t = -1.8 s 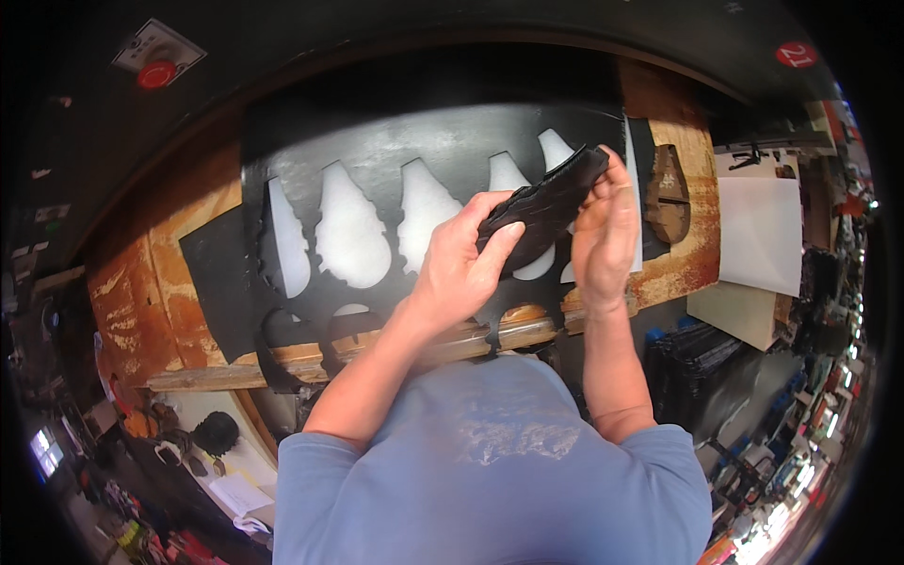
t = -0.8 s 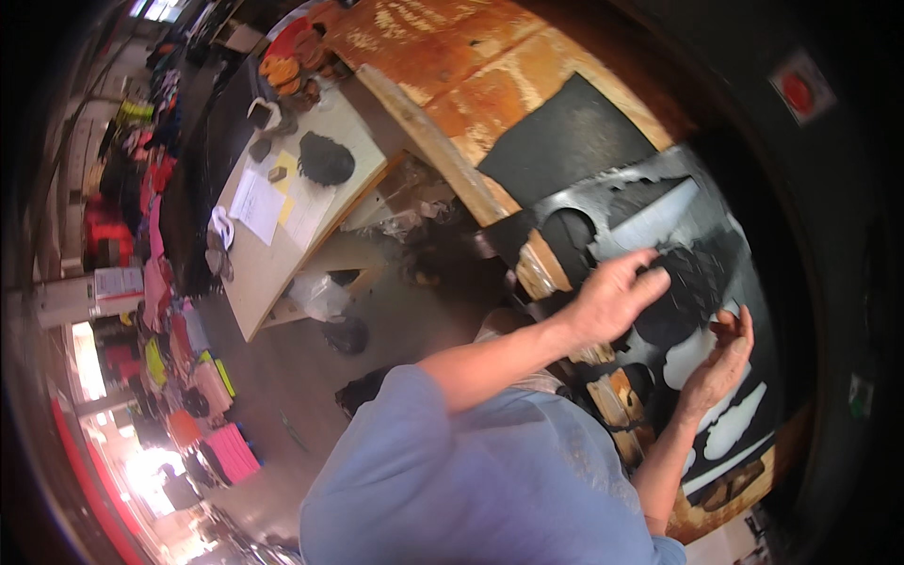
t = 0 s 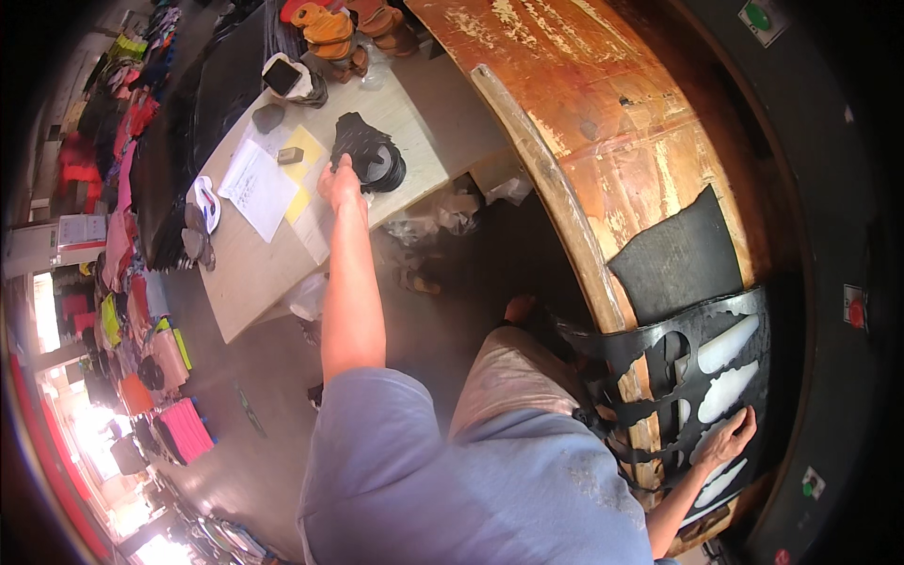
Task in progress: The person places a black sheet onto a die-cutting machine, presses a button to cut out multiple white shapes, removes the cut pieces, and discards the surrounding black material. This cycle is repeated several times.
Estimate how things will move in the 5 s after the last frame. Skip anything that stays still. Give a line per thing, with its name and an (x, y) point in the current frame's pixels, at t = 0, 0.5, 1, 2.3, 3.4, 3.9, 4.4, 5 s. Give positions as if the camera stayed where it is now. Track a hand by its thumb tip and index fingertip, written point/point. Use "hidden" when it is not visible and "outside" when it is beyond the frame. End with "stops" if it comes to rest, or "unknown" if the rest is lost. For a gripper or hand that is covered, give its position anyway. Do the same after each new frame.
stack of black cut pieces: (360, 145) (367, 163) stops
large black sheet with cutouts: (742, 400) (742, 400) (742, 400) (733, 431) (728, 422) stops
metal cutting die: (704, 522) (704, 522) (704, 522) (704, 517) (747, 403) (751, 384) (751, 376) (746, 361)
left hand: (343, 154)/(331, 160) (402, 127)/(395, 117) (743, 271)/(738, 244) (731, 322)/(740, 302) (719, 334)/(745, 322) (724, 340)/(750, 323) stops
right hand: (743, 412)/(750, 407) (734, 410)/(739, 407) (717, 496)/(718, 503) (691, 517)/(700, 526) (723, 419)/(757, 402) (731, 406)/(749, 368) (700, 389)/(749, 382) (701, 387)/(734, 377)

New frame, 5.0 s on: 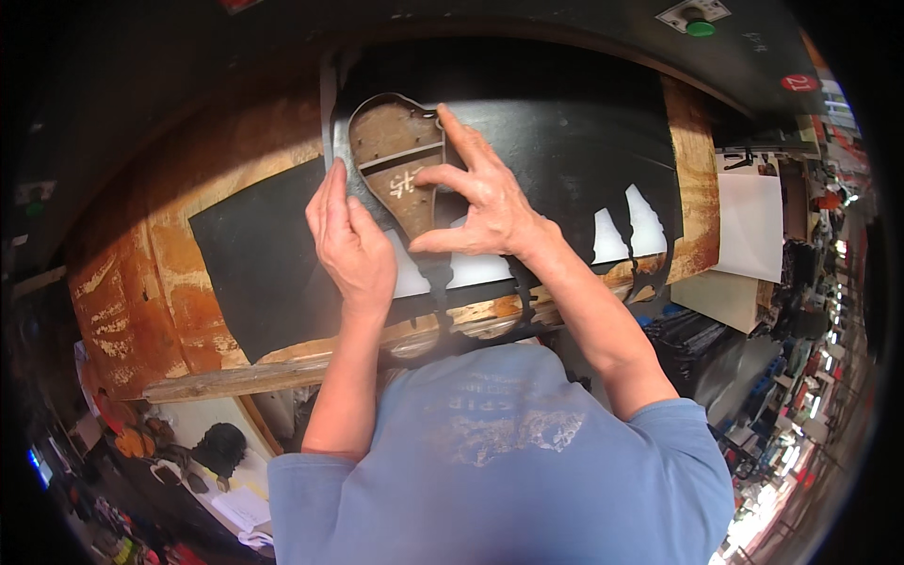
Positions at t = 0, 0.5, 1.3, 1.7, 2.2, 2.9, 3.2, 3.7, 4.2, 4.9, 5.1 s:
metal cutting die: (398, 158) (388, 175) hidden hidden (364, 144) (462, 131) (456, 130) (451, 149) stops
left hand: (351, 203)/(340, 165) (440, 305)/(440, 311) (428, 270)/(418, 274) (431, 283)/(424, 286) (337, 190)/(317, 152) (342, 192)/(327, 157) (362, 239)/(356, 215) (411, 269)/(412, 264) (450, 264)/(449, 258) (436, 297)/(430, 298) (373, 265)/(375, 248)
right hand: (417, 242)/(422, 179) (705, 134)/(688, 140) (583, 212)/(582, 220) (567, 200)/(562, 199) (354, 187)/(356, 124) (455, 175)/(464, 131) (469, 178)/(484, 134) (685, 100)/(674, 104) (553, 197)/(557, 205) (529, 216)/(528, 219) (411, 241)/(426, 194)

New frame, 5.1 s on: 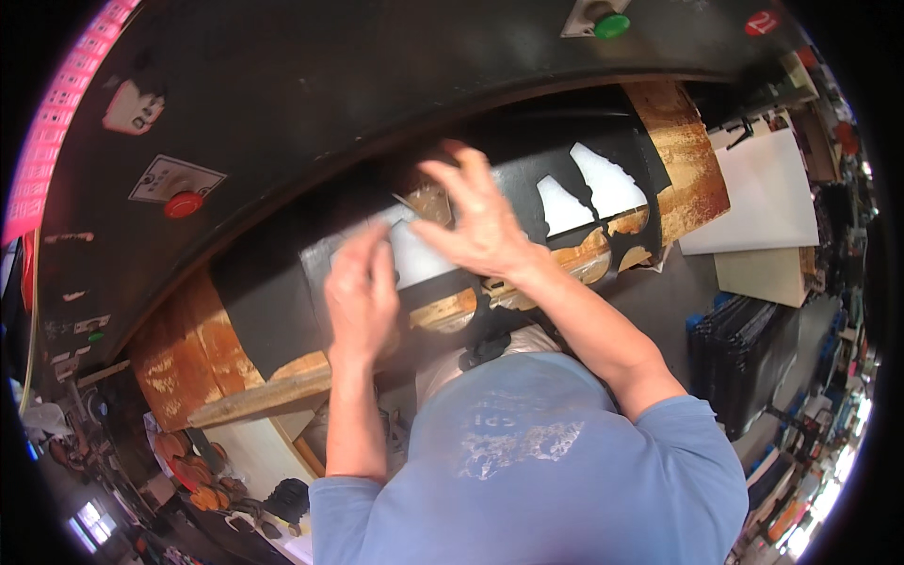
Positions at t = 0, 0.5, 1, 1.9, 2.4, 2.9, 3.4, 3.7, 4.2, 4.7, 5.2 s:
large black sheet with cutouts: (473, 184) (473, 184) (473, 184) (473, 184) (473, 184) (473, 184) (473, 184) (473, 184) (473, 184) (473, 184) (454, 358)
metal cutting die: (428, 195) (466, 196) (516, 202) (501, 202) (490, 199) (491, 213) (491, 213) (491, 213) (491, 213) (517, 277) (676, 230)
left hand: (388, 256)/(388, 239) (363, 251)/(351, 220) (389, 251)/(379, 222) (456, 242)/(462, 200) (440, 277)/(441, 249) (461, 322)/(456, 329) (467, 293)/(456, 298) (461, 288)/(449, 293) (464, 338)/(459, 341) (362, 352)/(341, 334) (347, 335)/(326, 326)
right hand: (422, 224)/(427, 172) (466, 247)/(464, 198) (516, 245)/(515, 202) (526, 267)/(532, 221) (524, 257)/(539, 213) (622, 154)/(626, 160) (585, 229)/(591, 234) (576, 229)/(581, 235) (534, 253)/(549, 220) (512, 317)/(521, 262) (661, 243)/(682, 222)

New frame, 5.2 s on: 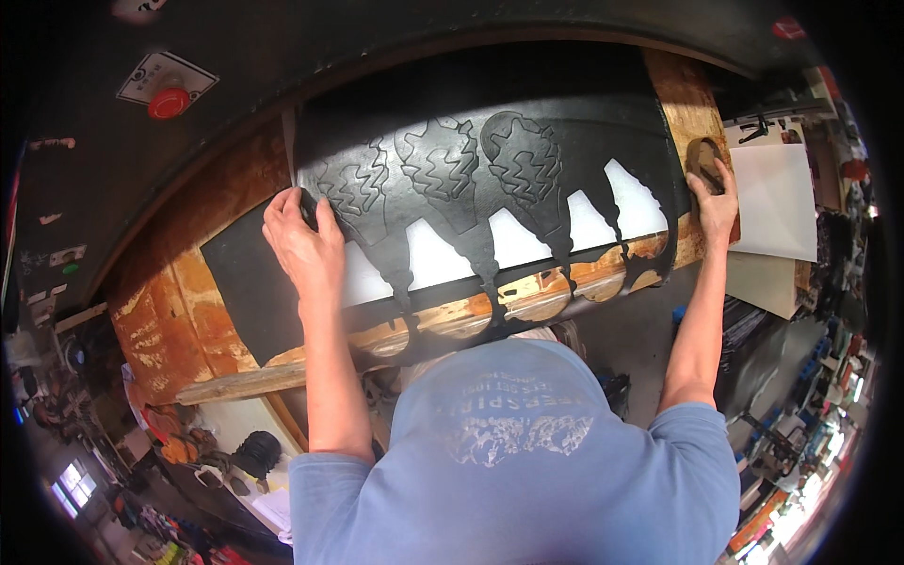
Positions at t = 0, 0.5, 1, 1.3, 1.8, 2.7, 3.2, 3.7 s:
large black sheet with cutouts: (484, 184) (483, 178) (471, 175) (469, 172) (458, 173) (410, 179) (428, 159) (428, 159)
black cut piece with zigzag slits: (353, 188) (353, 188) (338, 155) (368, 144) (366, 151) (402, 122) (410, 144) (411, 128)
left hand: (321, 202)/(296, 191) (287, 175)/(290, 169) (297, 165)/(318, 154) (303, 168)/(310, 155) (307, 170)/(317, 163) (286, 183)/(281, 171) (356, 160)/(349, 151) (346, 142)/(362, 141)
right hand: (691, 174)/(713, 161) (496, 149)/(497, 125) (324, 187)/(350, 128) (361, 149)/(361, 128) (350, 165)/(353, 140) (411, 123)/(408, 109) (431, 162)/(422, 127) (416, 153)/(413, 117)

